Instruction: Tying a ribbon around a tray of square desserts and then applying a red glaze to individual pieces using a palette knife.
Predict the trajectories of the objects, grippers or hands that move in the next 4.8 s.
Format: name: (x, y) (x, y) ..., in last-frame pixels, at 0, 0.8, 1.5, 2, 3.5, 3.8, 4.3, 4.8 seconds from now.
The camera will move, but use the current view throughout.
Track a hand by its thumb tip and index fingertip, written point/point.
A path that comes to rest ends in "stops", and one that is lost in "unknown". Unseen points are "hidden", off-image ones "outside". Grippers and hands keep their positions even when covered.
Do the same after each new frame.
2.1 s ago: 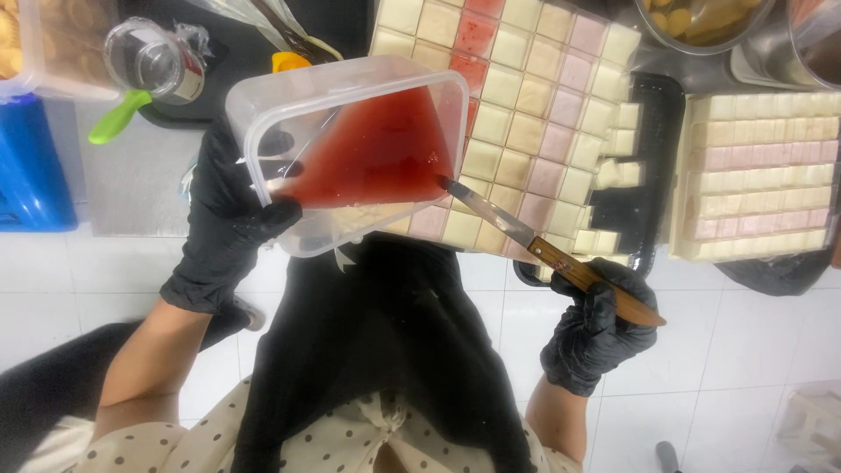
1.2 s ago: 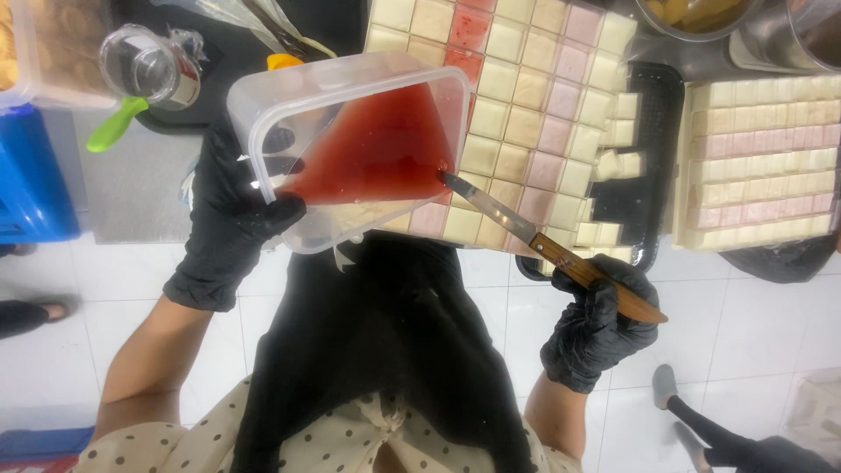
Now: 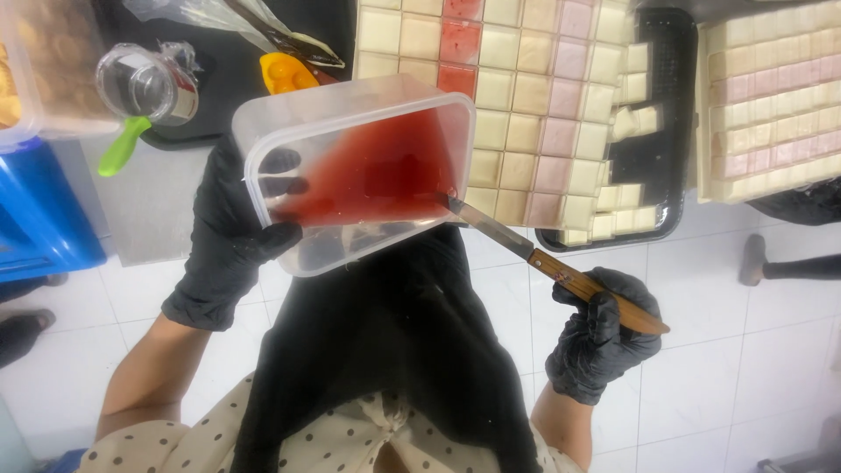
clear plastic tub of red glaze: (356, 168) (373, 168) (362, 168) (363, 162) (494, 153) (497, 145) stops
wooden-handled palette knife: (553, 265) (560, 269) (555, 266) (557, 265) (620, 269) (616, 269) stops
left hand: (299, 224)/(268, 142) (317, 236)/(268, 130) (309, 233)/(260, 131) (306, 220)/(266, 122) (432, 167)/(426, 84) (439, 171)/(430, 78) (438, 178)/(425, 77) (437, 176)/(422, 77)
right hand: (613, 295)/(616, 273) (616, 299)/(617, 279) (609, 296)/(612, 277) (613, 294)/(618, 276) (671, 305)/(668, 291) (664, 308)/(661, 296) (668, 321)/(669, 308) (664, 321)/(665, 308)

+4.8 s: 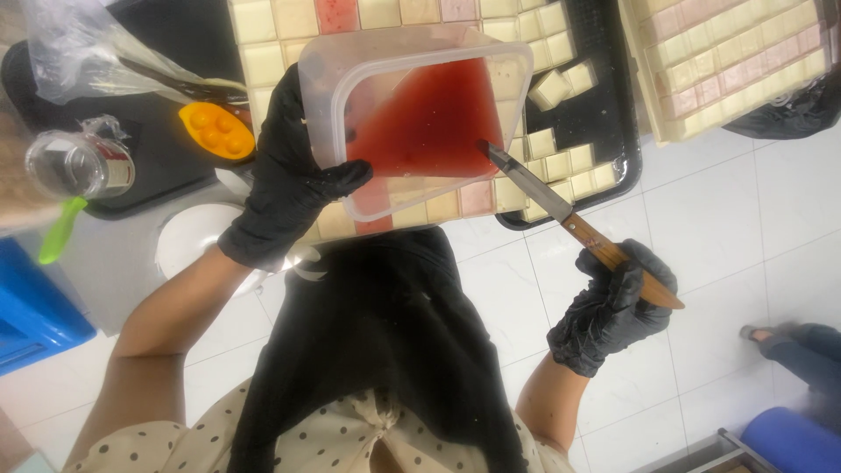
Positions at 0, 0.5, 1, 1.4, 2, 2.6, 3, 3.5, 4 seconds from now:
clear plastic tub of red glaze: (414, 124) (411, 123) (410, 118) (409, 117) (412, 123) (420, 143) stops
wooden-handled palette knife: (578, 225) (580, 226) (579, 225) (576, 224) (577, 227) (574, 247) stops
left hand: (366, 173)/(317, 78) (359, 171)/(313, 77) (354, 163)/(311, 78) (363, 165)/(315, 74) (358, 166)/(318, 79) (365, 194)/(329, 94) (372, 195)/(335, 92) (372, 195)/(334, 92) (369, 189)/(328, 90)
right hand: (639, 265)/(638, 251) (636, 264)/(636, 250) (633, 263)/(635, 249) (628, 258)/(630, 244) (630, 263)/(631, 248) (629, 280)/(631, 265) stops

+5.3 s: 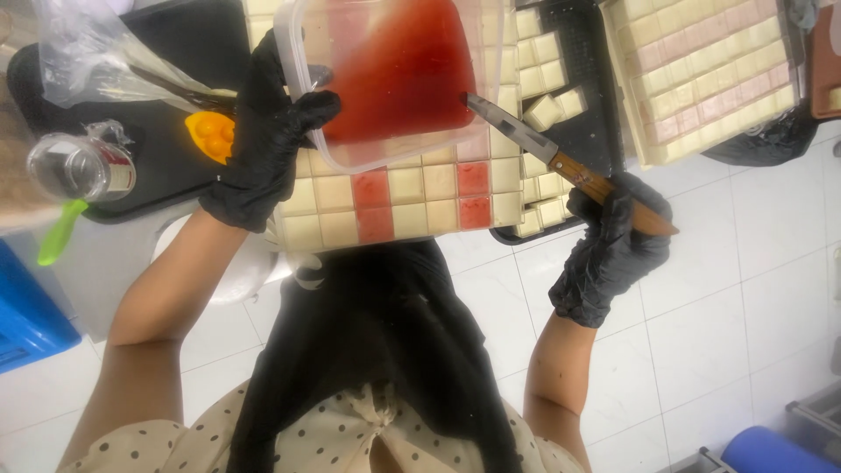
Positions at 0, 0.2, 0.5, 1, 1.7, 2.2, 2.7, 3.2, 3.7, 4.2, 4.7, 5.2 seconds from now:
clear plastic tub of red glaze: (392, 72) (396, 78) (400, 92) (403, 98) (405, 97) (406, 95) (397, 78) (397, 67) stops
wooden-handled palette knife: (569, 166) (569, 172) (565, 185) (563, 190) (567, 191) (570, 190) (574, 166) (562, 153) stops
left hand: (333, 109)/(301, 35) (341, 116)/(307, 41) (349, 131)/(311, 51) (356, 144)/(316, 61) (360, 145)/(317, 63) (358, 141)/(318, 62) (343, 113)/(310, 41) (352, 106)/(307, 33) stops
right hand: (629, 196)/(626, 182) (624, 199)/(623, 185) (619, 211)/(619, 196) (613, 214)/(614, 202) (616, 214)/(617, 202) (618, 215)/(621, 201) (628, 191)/(627, 178) (609, 174)/(613, 161) stops

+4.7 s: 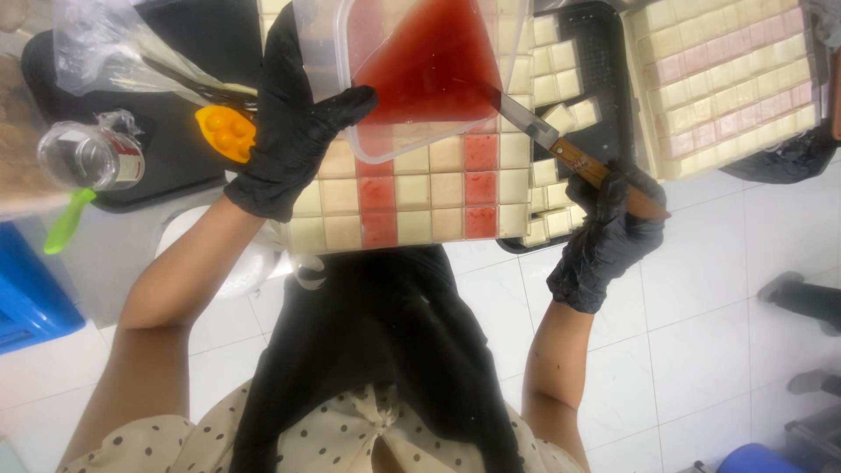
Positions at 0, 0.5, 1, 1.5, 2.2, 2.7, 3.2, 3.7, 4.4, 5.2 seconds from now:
clear plastic tub of red glaze: (411, 62) (412, 61) (406, 54) (393, 36) (394, 30) (399, 30) (397, 29) (398, 28) (391, 23) (384, 6)
wooden-handled palette knife: (576, 156) (576, 156) (581, 149) (576, 121) (566, 105) (567, 107) (568, 106) (569, 105) (574, 93) (562, 61)
left hand: (366, 105)/(326, 30) (366, 103)/(324, 27) (355, 90)/(321, 19) (338, 68)/(310, 7) (348, 68)/(325, 20) (353, 70)/(335, 27) (352, 68)/(331, 20) (353, 67)/(332, 20) (331, 52)/outside (317, 44)/(333, 14)
right hand: (620, 177)/(623, 166) (621, 174)/(624, 163) (630, 171)/(632, 159) (633, 145)/(633, 132) (612, 124)/(614, 111) (613, 124)/(617, 111) (615, 121)/(618, 109) (614, 120)/(618, 110) (625, 112)/(626, 98) (615, 78)/(618, 64)

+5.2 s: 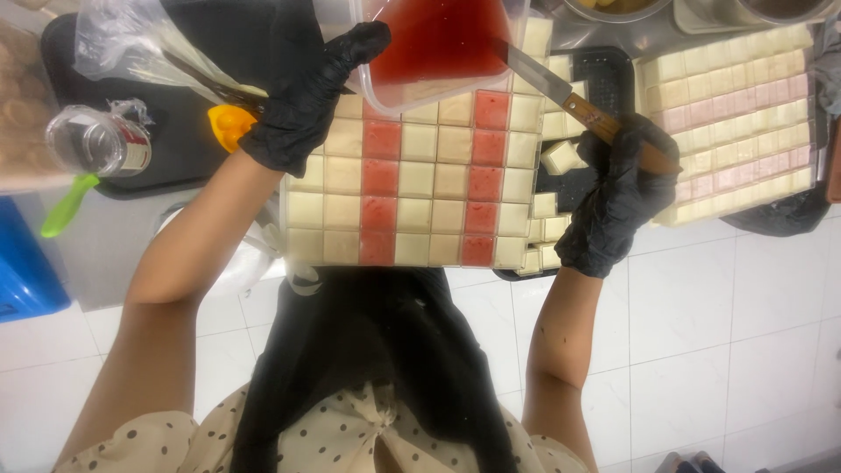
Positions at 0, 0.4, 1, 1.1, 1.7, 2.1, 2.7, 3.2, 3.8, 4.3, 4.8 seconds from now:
clear plastic tub of red glaze: (423, 33) (425, 33) (426, 31) (426, 32) (427, 29) (425, 25) (428, 12) (430, 10) (434, 8) stops
wooden-handled palette knife: (586, 110) (584, 109) (587, 108) (587, 108) (596, 103) (599, 95) (591, 75) (589, 71) (594, 71) (596, 69) (604, 70)
left hand: (354, 59)/(371, 32) (358, 58)/(376, 34) (361, 57)/(379, 31) (362, 58)/(381, 31) (356, 45)/(375, 22) (353, 37)/(372, 20) (363, 17)/outside (360, 20)/(376, 0) (367, 20)/outside (370, 15)/outside (371, 9)/outside
right hand: (634, 134)/(637, 122) (628, 129)/(634, 118) (629, 128)/(634, 115) (629, 128)/(634, 116) (643, 127)/(647, 114) (651, 121)/(652, 110) (641, 94)/(644, 84) (636, 88)/(639, 81) (638, 89)/(641, 82) (640, 93)/(645, 82) (651, 93)/(654, 79)

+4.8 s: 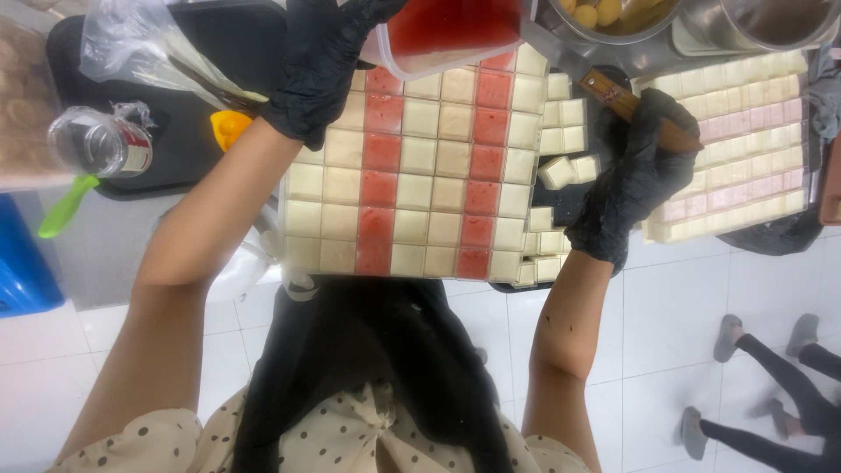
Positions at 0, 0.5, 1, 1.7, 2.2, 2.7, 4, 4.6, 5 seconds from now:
clear plastic tub of red glaze: (444, 17) (443, 16) (442, 16) (511, 239) (557, 335) (598, 255) (549, 245) (560, 240) (562, 232)
wooden-handled palette knife: (607, 88) (607, 88) (631, 88) (626, 368) (663, 447) (696, 342) (654, 315) (649, 249) (656, 244)
left hand: (381, 20)/outside (380, 18)/outside (353, 20)/outside (424, 232)/(442, 198) (500, 339)/(506, 290) (555, 293)/(536, 254) (528, 291)/(493, 259) (548, 283)/(497, 250) (551, 274)/(507, 241)
right hand: (653, 113)/(656, 99) (654, 114)/(657, 102) (694, 130)/(701, 116) (679, 433)/(674, 416) outside (721, 377)/(727, 362) (652, 313)/(658, 305) (669, 260)/(668, 250) (690, 254)/(689, 243)

